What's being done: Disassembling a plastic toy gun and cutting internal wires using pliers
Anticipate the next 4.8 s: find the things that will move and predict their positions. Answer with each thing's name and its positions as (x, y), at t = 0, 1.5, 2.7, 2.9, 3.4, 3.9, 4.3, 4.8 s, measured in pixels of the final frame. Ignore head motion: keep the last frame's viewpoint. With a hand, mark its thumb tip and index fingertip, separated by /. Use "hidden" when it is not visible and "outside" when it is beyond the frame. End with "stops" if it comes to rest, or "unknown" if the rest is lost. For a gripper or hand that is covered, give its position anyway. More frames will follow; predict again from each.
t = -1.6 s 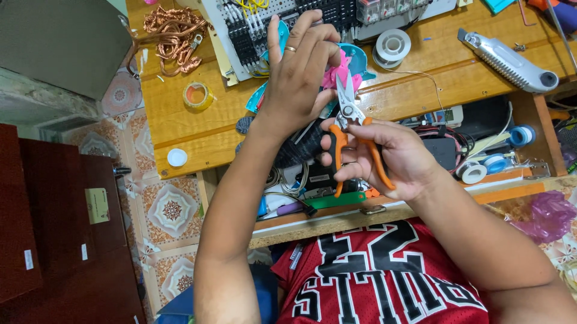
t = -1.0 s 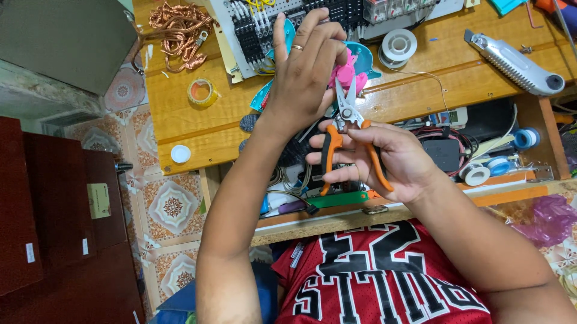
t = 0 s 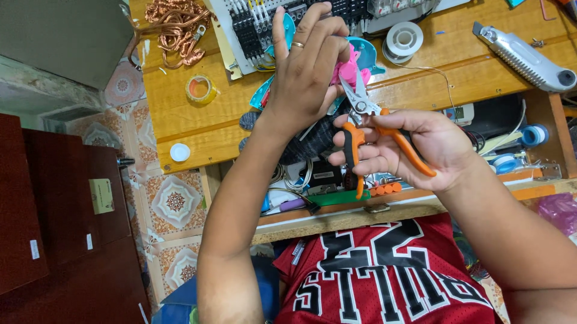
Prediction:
right hand: (384, 116)/(345, 123) (373, 123)/(337, 128) (371, 120)/(341, 124) (369, 119)/(339, 125) (382, 113)/(344, 120) stops

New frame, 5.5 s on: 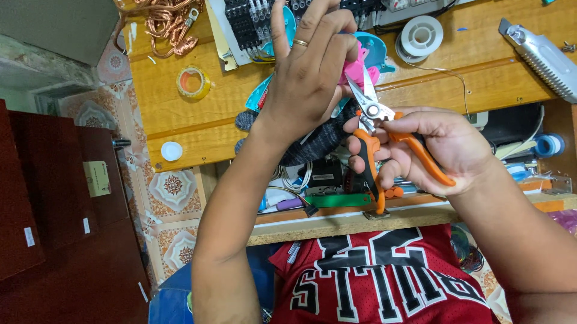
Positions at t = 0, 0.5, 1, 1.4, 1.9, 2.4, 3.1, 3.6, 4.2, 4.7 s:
orange-handled cutting pliers: (377, 120) (379, 126) (377, 136) (361, 133) (366, 122) (371, 124) stops
left hand: (347, 68)/(349, 59) (359, 74)/(348, 57) (361, 83)/(357, 40) (349, 46)/(354, 32) (351, 75)/(350, 47) (345, 71)/(352, 48) (353, 87)/(357, 49) (353, 81)/(356, 51) (353, 82)/(357, 50) (357, 73)/(360, 48)
right hand: (394, 119)/(354, 126) (393, 130)/(353, 132) (376, 168)/(358, 138) (365, 150)/(337, 135) (374, 130)/(342, 127) (381, 131)/(349, 130) (384, 128)/(353, 135) (387, 127)/(349, 130) (387, 124)/(351, 127) (380, 129)/(350, 127)

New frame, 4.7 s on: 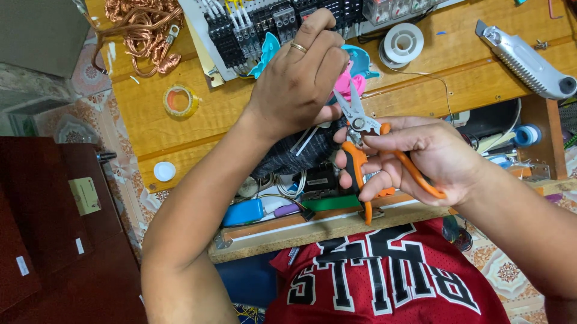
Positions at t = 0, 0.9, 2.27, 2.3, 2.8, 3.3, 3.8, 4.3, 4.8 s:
orange-handled cutting pliers: (362, 132) (362, 133) (362, 134) (362, 134) (360, 132) (382, 145) (407, 109) (381, 65) (360, 60)
teal and pink plastic toy gun: (345, 79) (345, 78) (345, 79) (345, 79) (345, 78) (343, 81) (337, 87) (319, 81) (302, 77)
left hand: (343, 82)/(344, 59) (345, 70)/(344, 57) (344, 72)/(343, 57) (344, 71)/(343, 57) (342, 67)/(342, 56) (354, 90)/(342, 58) (356, 89)/(327, 70) (340, 84)/(307, 73) (322, 85)/(282, 74)
right hand: (371, 138)/(340, 137) (369, 138)/(340, 137) (373, 136)/(340, 138) (373, 135)/(340, 137) (368, 136)/(339, 137) (386, 156)/(358, 145) (383, 130)/(376, 104) (351, 79)/(360, 66) (332, 80)/(345, 69)

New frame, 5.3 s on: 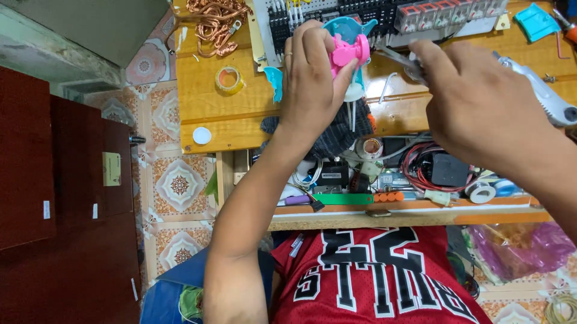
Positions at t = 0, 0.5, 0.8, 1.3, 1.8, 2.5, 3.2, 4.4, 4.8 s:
orange-handled cutting pliers: (420, 68) (405, 63) (404, 56) (403, 57) (400, 59) (393, 63) (392, 62) (386, 61) (387, 62)
left hand: (352, 64)/(330, 47) (348, 68)/(329, 51) (348, 61)/(329, 46) (350, 60)/(330, 46) stops
right hand: (441, 95)/(419, 44) (397, 81)/(397, 25) (393, 76)/(400, 21) (394, 79)/(402, 23) (379, 91)/(397, 27) (380, 88)/(394, 32) (377, 110)/(397, 33) (377, 123)/(389, 55) (376, 121)/(391, 46)

